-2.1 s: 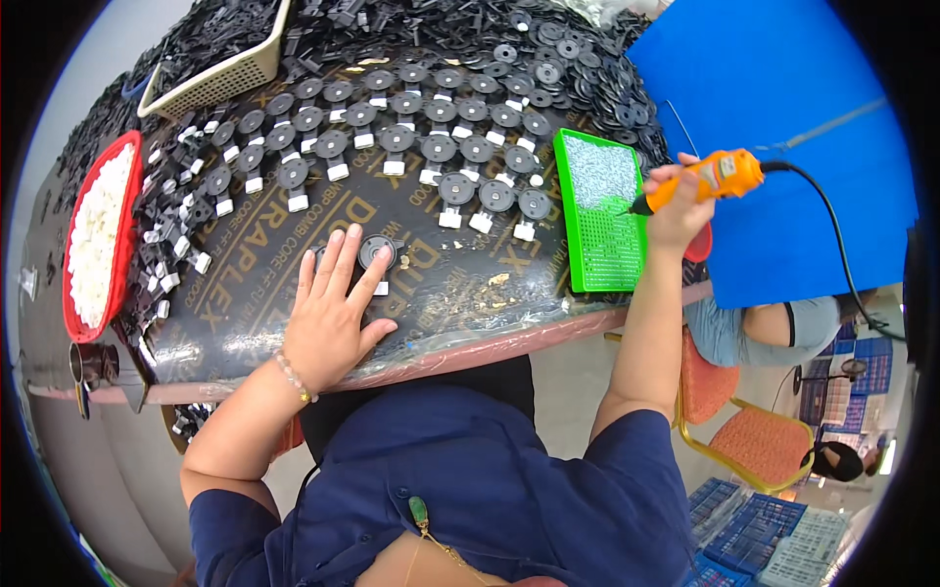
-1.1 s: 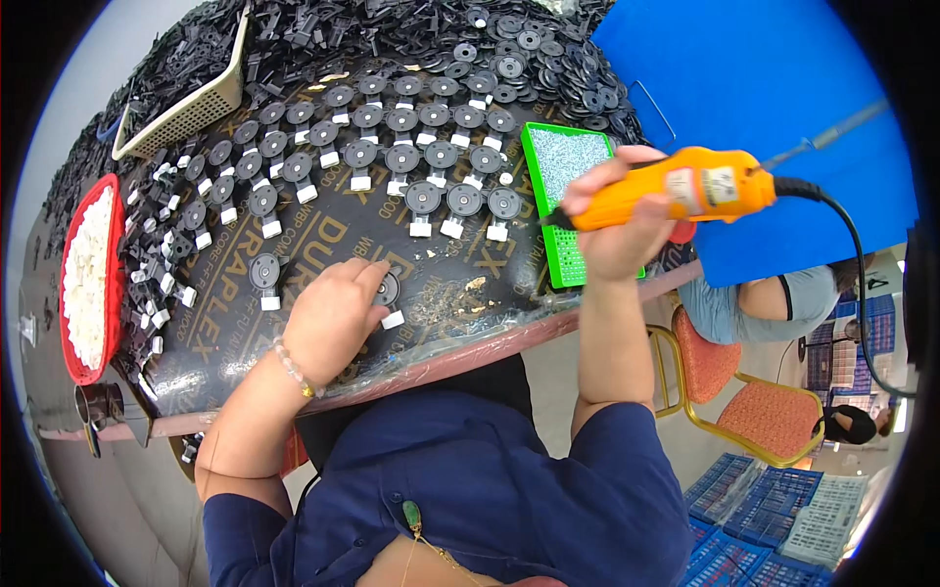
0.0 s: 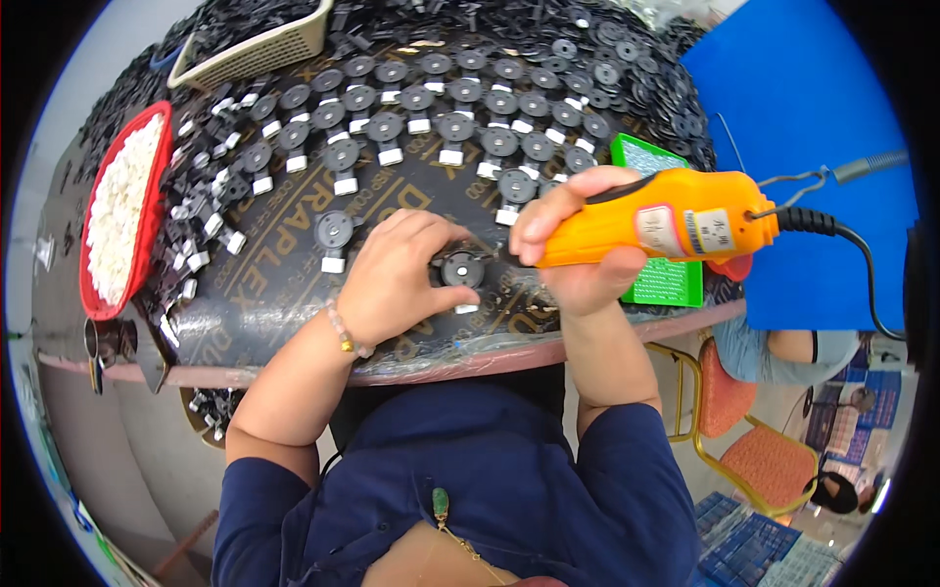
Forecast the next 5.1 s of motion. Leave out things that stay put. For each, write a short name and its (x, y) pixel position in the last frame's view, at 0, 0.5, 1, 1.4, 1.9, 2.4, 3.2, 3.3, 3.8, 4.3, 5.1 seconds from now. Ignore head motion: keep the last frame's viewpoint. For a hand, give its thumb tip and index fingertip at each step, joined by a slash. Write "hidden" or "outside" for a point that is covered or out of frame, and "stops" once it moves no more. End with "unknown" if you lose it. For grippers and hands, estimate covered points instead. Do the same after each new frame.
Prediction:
orange electric screwdriver: (656, 220) (605, 212) (647, 204) (748, 195) (751, 201) (755, 224) (692, 253) (653, 238) (609, 243) (754, 219) (772, 267)
black round pulley part with white tab: (463, 271) (463, 272) (464, 272) (482, 277) stops
left hand: (467, 292)/(462, 244) (468, 293)/(460, 256) (467, 293)/(463, 253) (485, 303)/(488, 250) (481, 299)/(482, 249) (479, 300)/(483, 249) (477, 300)/(478, 257) (479, 301)/(481, 259) (485, 302)/(482, 261) (480, 293)/(476, 253) (483, 295)/(484, 254)
right hand: (652, 270)/(575, 178) (579, 255)/(525, 187) (618, 239)/(560, 170) (732, 182)/(719, 170) (738, 191)/(726, 177) (745, 210)/(733, 199) (700, 297)/(640, 196) (642, 284)/(582, 191) (557, 288)/(527, 217) (744, 223)/(724, 187) (779, 280)/(752, 212)

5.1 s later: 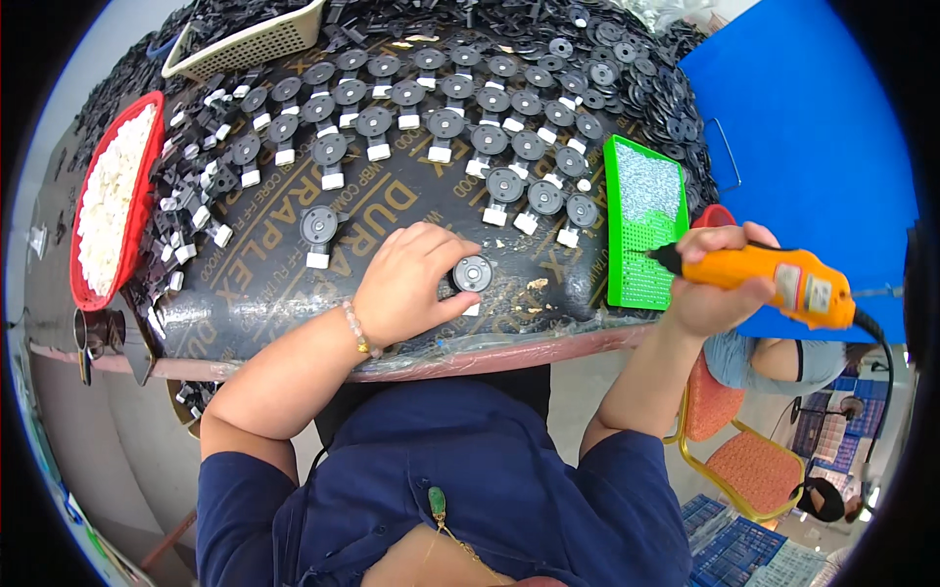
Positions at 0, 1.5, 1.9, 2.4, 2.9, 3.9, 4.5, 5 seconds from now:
orange electric screwdriver: (764, 277) (755, 289) (758, 263) (760, 274) (761, 289) (663, 293) (646, 245) (627, 251)
black round pulley part with white tab: (472, 274) hidden (244, 291) stops
black round pulley part with white tab: (319, 225) (319, 225) (398, 254) (464, 264) (476, 277) (479, 280) stops
left hand: (469, 295)/(471, 253) (280, 275)/(268, 228) (392, 271)/(404, 233) (466, 290)/(469, 238) (474, 297)/(475, 255) (479, 291)/(488, 272) (481, 303)/(481, 255) (483, 303)/(486, 258)
right hand: (770, 291)/(745, 221) (770, 318)/(743, 240) (752, 264)/(740, 230) unknown

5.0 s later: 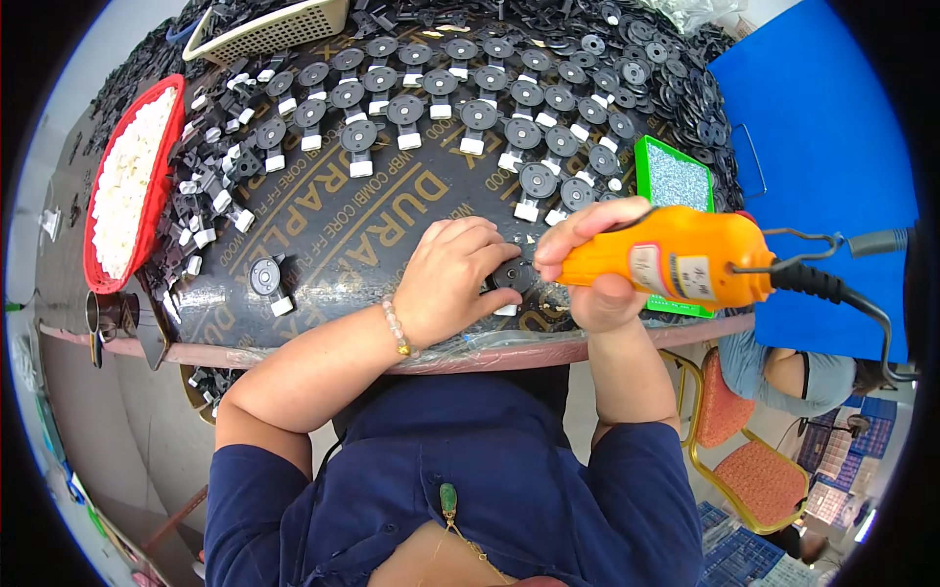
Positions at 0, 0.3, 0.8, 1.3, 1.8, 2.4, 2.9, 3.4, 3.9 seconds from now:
orange electric screwdriver: (664, 255) (670, 250) (774, 243) (791, 273) (699, 268) (683, 263) (661, 235) (677, 242) (766, 265)
left hand: (510, 300)/(515, 254) (507, 300)/(511, 256) (508, 295)/(515, 242) (506, 297)/(513, 245) (504, 281)/(504, 268) (498, 279)/(502, 266) (508, 295)/(510, 251) (505, 293)/(505, 252) (497, 285)/(499, 243)
right hand: (620, 286)/(588, 215) (638, 284)/(605, 196) (763, 230)/(756, 214) (786, 267)/(772, 227) (699, 341)/(631, 210) (687, 330)/(619, 205) (649, 270)/(593, 192) (665, 286)/(615, 191) (758, 256)/(748, 228)

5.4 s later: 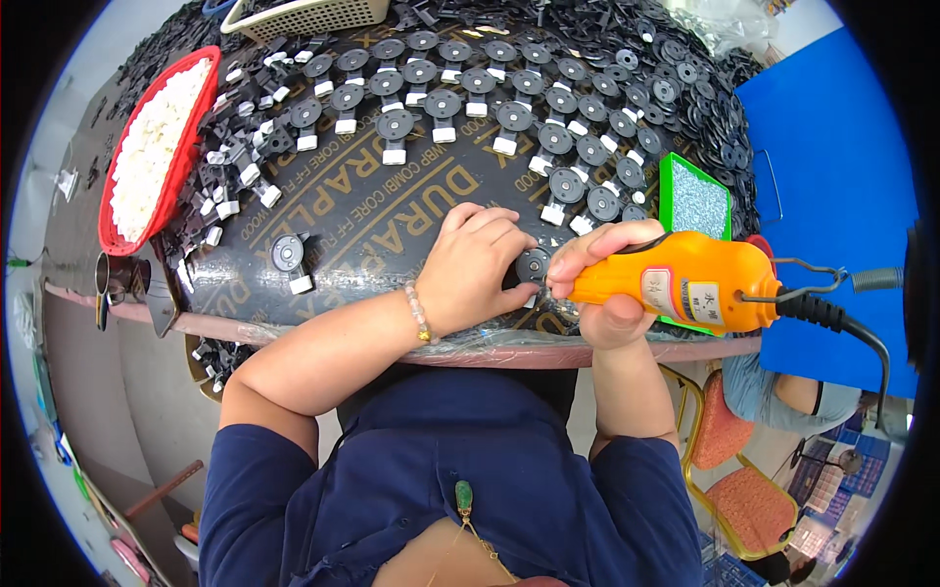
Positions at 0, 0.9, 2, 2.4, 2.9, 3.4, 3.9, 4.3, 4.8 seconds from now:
orange electric screwdriver: (671, 279) (754, 313) (780, 294) (729, 298) (677, 265) (788, 291) (778, 293) (771, 348) (677, 277)
black round pulley part with white tab: (533, 267) hidden (283, 236) stops
black round pulley part with white tab: (394, 125) hidden (514, 264) (530, 270) (530, 273) (518, 267) (524, 268) (532, 278) (529, 283)
left hand: (528, 287)/(529, 249) (370, 162)/(369, 125) (506, 288)/(515, 245) (518, 292)/(532, 250) (524, 291)/(533, 253) (524, 294)/(528, 250) (519, 295)/(528, 242) (524, 300)/(530, 258) (529, 300)/(531, 262)
right hand: (637, 317)/(601, 240) (763, 346)/(746, 251) (772, 282)/(765, 256) (722, 341)/(693, 236) (640, 288)/(618, 219) (780, 308)/(763, 241) (773, 288)/(766, 258) (768, 393)/(762, 276) (641, 310)/(610, 226)

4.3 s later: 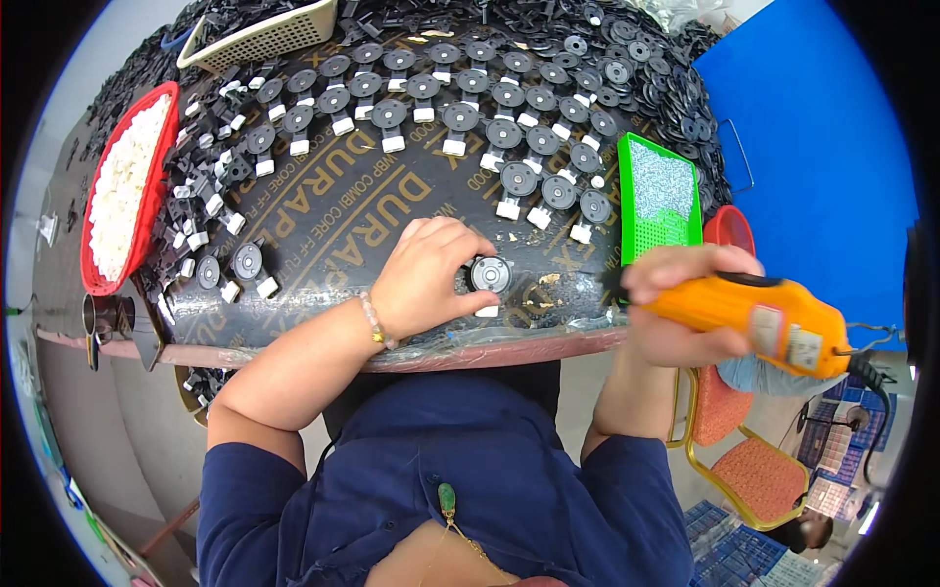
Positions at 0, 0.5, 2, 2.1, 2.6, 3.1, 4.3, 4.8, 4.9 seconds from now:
orange electric screwdriver: (743, 317) (624, 254) (756, 318) (712, 309) (631, 283) (715, 273) (754, 254) (752, 264) (750, 263)
black round pulley part with white tab: (489, 274) (486, 280) (491, 269) (490, 271) (491, 272) hidden (281, 271) stops
black round pulley part with white tab: (260, 138) (260, 138) (260, 138) (260, 138) (260, 138) (260, 138) (481, 267) stops
left hand: (486, 298)/(487, 255) (491, 297)/(488, 258) (485, 294)/(496, 247) (484, 293)/(497, 249) (487, 294)/(496, 253) (407, 291)/(398, 244) (480, 292)/(492, 262) unknown
right hand: (745, 365)/(724, 241) (584, 293)/(550, 211) (758, 360)/(739, 250) (712, 378)/(677, 248) (595, 326)/(557, 238) (723, 325)/(671, 198) (745, 255)/(731, 219) (739, 267)/(728, 227) (738, 266)/(729, 226)

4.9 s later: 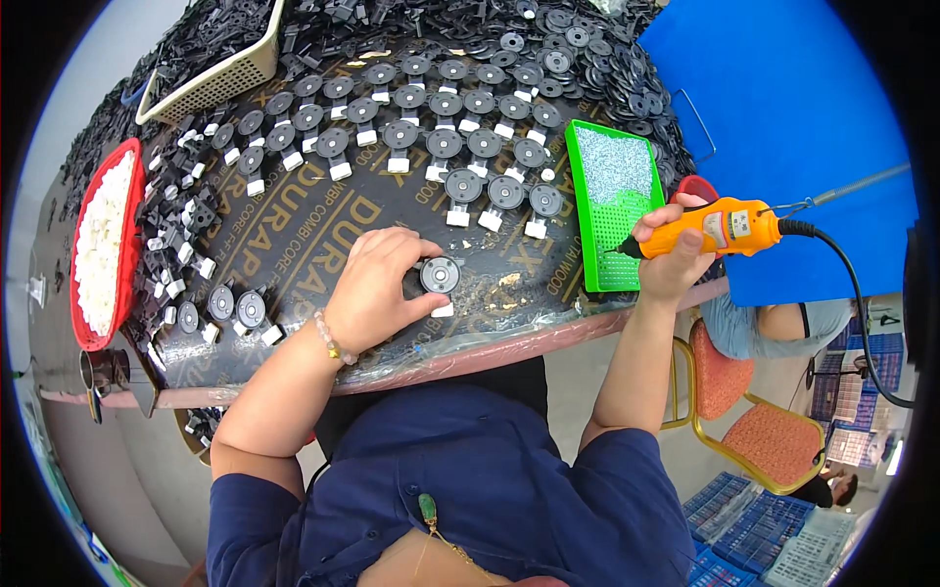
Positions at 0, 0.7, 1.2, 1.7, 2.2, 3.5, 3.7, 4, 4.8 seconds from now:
orange electric screwdriver: (714, 230) (600, 244) (575, 244) (721, 227) (721, 232) (715, 238) (706, 217) (705, 221) (636, 299)
right hand: (699, 236)/(686, 196) (574, 295)/(529, 198) (521, 284)/(502, 213) (712, 233)/(694, 188) (718, 239)/(695, 192) (721, 271)/(674, 189) (693, 220)/(677, 184) (689, 220)/(677, 187) (633, 377)/(576, 242)

